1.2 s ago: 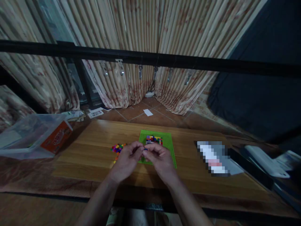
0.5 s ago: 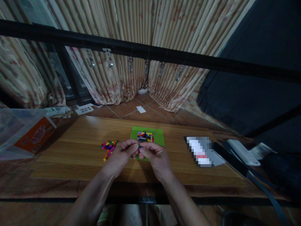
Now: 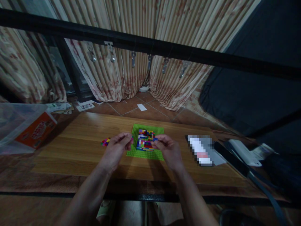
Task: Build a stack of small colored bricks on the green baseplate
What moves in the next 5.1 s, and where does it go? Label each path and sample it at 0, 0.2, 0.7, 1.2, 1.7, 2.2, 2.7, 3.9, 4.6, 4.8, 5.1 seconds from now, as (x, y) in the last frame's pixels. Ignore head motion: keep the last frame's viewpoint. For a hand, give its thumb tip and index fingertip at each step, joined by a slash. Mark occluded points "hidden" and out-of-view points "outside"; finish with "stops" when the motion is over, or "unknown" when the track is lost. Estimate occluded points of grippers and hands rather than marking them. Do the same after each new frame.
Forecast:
small blue brick: (156, 139) (162, 136) (157, 141) (153, 145) (153, 146) (153, 146) hidden hidden hidden hidden hidden
small purple brick: (131, 138) (131, 137) (131, 138) (131, 138) (132, 139) (135, 141) (142, 145) hidden hidden hidden hidden
left hand: (134, 136)/(132, 139) (132, 135)/(131, 139) (132, 135)/(131, 139) (132, 135)/(131, 139) (133, 135)/(132, 139) (136, 138)/(135, 141) (144, 142)/(144, 145) (147, 147)/(151, 146) (149, 146)/(151, 143) (150, 145)/(151, 145) (150, 145)/(151, 146)
right hand: (154, 140)/(156, 139) (160, 137)/(162, 136) (159, 142)/(158, 141) (154, 146)/(153, 146) (153, 146)/(153, 146) (153, 145)/(152, 145) (157, 140)/(157, 138) (159, 140)/(159, 138) (157, 142)/(156, 139) stops

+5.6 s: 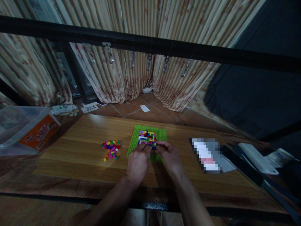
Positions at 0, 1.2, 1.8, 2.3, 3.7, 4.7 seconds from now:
left hand: (149, 151)/(151, 151) (141, 149)/(145, 145) (139, 147)/(140, 141) (143, 154)/(145, 143) (148, 153)/(151, 156) (150, 154)/(151, 156)
right hand: (156, 146)/(156, 143) (159, 152)/(155, 148) (153, 153)/(150, 154) (151, 156)/(149, 160) (150, 155)/(148, 154) (150, 157)/(148, 157)

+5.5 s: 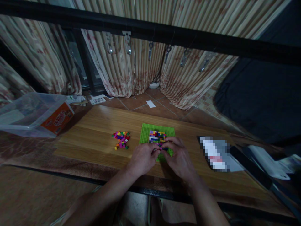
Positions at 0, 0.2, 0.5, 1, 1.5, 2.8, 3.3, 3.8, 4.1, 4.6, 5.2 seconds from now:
left hand: (159, 150)/(161, 152) (159, 148)/(160, 152) (160, 148)/(160, 152) (159, 148)/(159, 152) (159, 148)/(159, 152) (123, 148)/(129, 150) (138, 144)/(141, 145) (156, 149)/(159, 150) (159, 148)/(161, 150) (160, 148)/(161, 149) (159, 149)/(159, 146)
right hand: (163, 150)/(161, 149) (164, 149)/(162, 149) (165, 148)/(164, 147) (165, 146)/(168, 145) (163, 147)/(166, 145) (165, 142)/(166, 142) (165, 141)/(166, 142) (165, 141)/(166, 141) (165, 141)/(166, 141) (166, 141)/(166, 142) (162, 145)/(165, 141)

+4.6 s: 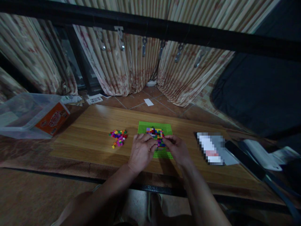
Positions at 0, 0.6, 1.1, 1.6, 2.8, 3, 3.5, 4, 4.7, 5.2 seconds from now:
left hand: (157, 145)/(158, 146) (156, 146)/(156, 143) (156, 146)/(156, 143) (156, 146)/(156, 142) (158, 146)/(157, 143) (158, 148)/(157, 143) (120, 142)/(117, 143) (120, 146)/(119, 145) (147, 144)/(145, 139) (151, 141)/(150, 141)
right hand: (163, 138)/(163, 139) (159, 142)/(162, 138) (159, 143)/(163, 137) (159, 143)/(162, 138) (160, 140)/(162, 139) (160, 141)/(161, 141) (161, 141)/(162, 141) (159, 140)/(160, 141) (150, 138)/(148, 138) (150, 138)/(149, 141)

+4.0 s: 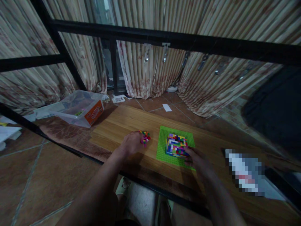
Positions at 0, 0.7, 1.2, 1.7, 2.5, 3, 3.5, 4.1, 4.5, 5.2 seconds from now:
small pink brick: hidden (172, 142) (178, 146) (184, 144) (178, 149) (177, 150) hidden hidden hidden hidden
small yellow brick: hidden hidden (176, 142) (173, 139) (168, 139) (168, 140) (171, 142) (178, 144) (178, 144) (168, 136)
left hand: (144, 145)/(143, 144) (174, 148)/(172, 144) (180, 146)/(178, 147) (176, 142)/(174, 142) (169, 141)/(168, 142) (169, 142)/(169, 143) (172, 145)/(172, 145) (182, 147)/(177, 146) (181, 146)/(179, 147) (171, 138)/(168, 140)
right hand: (183, 147)/(183, 149) (178, 143)/(176, 143) (179, 144)/(177, 146) (185, 145)/(183, 144) (179, 150)/(178, 152) (180, 150)/(177, 153) (181, 148)/(178, 148) (178, 146)/(176, 146) (179, 146)/(176, 146) (178, 150)/(176, 150)

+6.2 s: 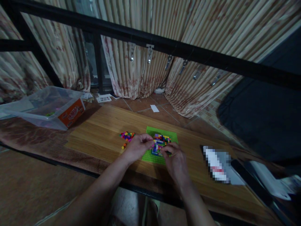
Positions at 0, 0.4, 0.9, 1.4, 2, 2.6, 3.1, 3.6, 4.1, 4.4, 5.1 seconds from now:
small yellow brick: (155, 141) (156, 143) (160, 145) (162, 145) (158, 149) hidden hidden hidden hidden hidden hidden
small magenta brick: hidden hidden (161, 149) (157, 147) (152, 145) (152, 145) (126, 139) hidden hidden hidden hidden
left hand: (155, 143)/(154, 144) (157, 146)/(157, 146) (163, 149)/(162, 149) (159, 147)/(159, 148) (153, 145)/(154, 144) (150, 148)/(152, 146) (126, 140)/(127, 141) (120, 143)/(124, 146) (122, 141)/(126, 144) (132, 139)/(136, 141) (151, 150)/(154, 152)
right hand: (162, 150)/(160, 153) (165, 146)/(162, 146) (163, 146)/(160, 149) (164, 147)/(162, 147) (159, 149)/(159, 150) (159, 149)/(157, 152) (160, 149)/(158, 148) (133, 151)/(129, 148) (133, 149)/(127, 149) (142, 148)/(134, 146) (157, 149)/(154, 153)

